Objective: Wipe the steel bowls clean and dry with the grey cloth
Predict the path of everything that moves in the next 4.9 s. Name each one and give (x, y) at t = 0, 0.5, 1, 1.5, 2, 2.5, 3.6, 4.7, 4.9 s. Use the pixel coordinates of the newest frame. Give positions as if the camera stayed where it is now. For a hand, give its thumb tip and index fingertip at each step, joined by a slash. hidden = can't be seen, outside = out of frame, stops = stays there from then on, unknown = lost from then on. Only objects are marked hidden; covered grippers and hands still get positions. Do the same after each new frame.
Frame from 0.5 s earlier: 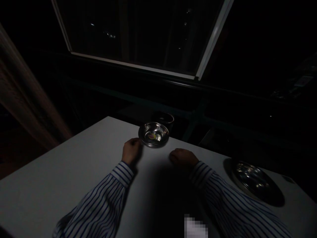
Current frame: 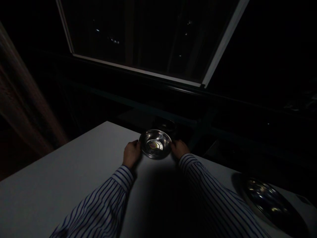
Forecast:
grey cloth: hidden hidden hidden hidden outside outside outside (272, 225) (278, 235)
steel bowl with a round sticker: (156, 143) (156, 141) (173, 145) (204, 181) (205, 192) (208, 197) (233, 204) (207, 197) (208, 196)
left hand: (141, 142)/(142, 141) (143, 139)/(143, 138) (156, 147)/(154, 144) (187, 182)/(175, 160) (194, 197)/(182, 176) (195, 199)/(185, 182) (252, 230)/(249, 225) (198, 195)/(188, 189) (198, 196)/(190, 185)
right hand: (170, 143)/(171, 144) (170, 140)/(170, 141) (193, 150)/(196, 150) (233, 194)/(229, 186) outside outside/(250, 234) outside/(278, 229) (290, 222)/(272, 208) (277, 230)/(260, 205)

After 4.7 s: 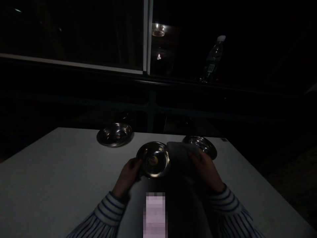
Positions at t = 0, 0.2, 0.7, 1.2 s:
grey cloth: (181, 157) (184, 161) (167, 168) (166, 170)
left hand: (143, 160)/(141, 160) (144, 161)/(144, 157) (143, 160)/(143, 154) unknown
right hand: (189, 151)/(185, 149) (185, 160)/(180, 150) (157, 175)/(156, 166) (158, 182)/(156, 178)

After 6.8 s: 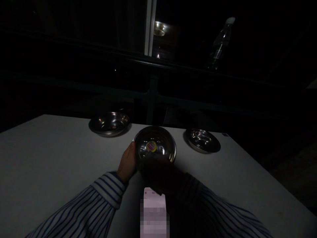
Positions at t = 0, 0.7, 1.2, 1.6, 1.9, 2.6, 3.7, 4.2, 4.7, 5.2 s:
grey cloth: hidden (153, 163) (150, 163) (163, 159) (160, 160) (150, 152) (163, 155) (151, 155) (149, 166) (145, 160)

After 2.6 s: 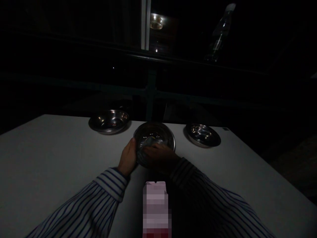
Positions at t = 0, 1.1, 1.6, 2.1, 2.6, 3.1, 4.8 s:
grey cloth: (150, 148) (163, 151) (151, 151) (150, 161) (145, 156) hidden (160, 159)
right hand: (148, 159)/(145, 155) (159, 166)/(154, 160) (153, 165)/(149, 158) (149, 168)/(144, 160) (138, 166)/(137, 155) unknown

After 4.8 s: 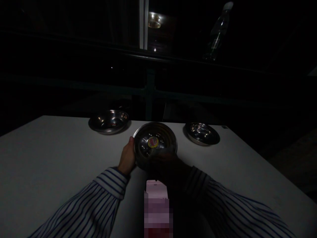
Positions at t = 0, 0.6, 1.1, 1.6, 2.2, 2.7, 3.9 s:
grey cloth: (160, 157) (154, 152) (149, 148) (161, 150) (152, 148) (159, 154) (146, 161)

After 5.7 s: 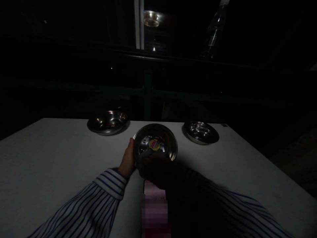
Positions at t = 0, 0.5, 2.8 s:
grey cloth: (150, 163) (148, 162) (166, 150)
right hand: (146, 175)/(141, 162) (144, 175)/(140, 162) (161, 162)/(158, 157)

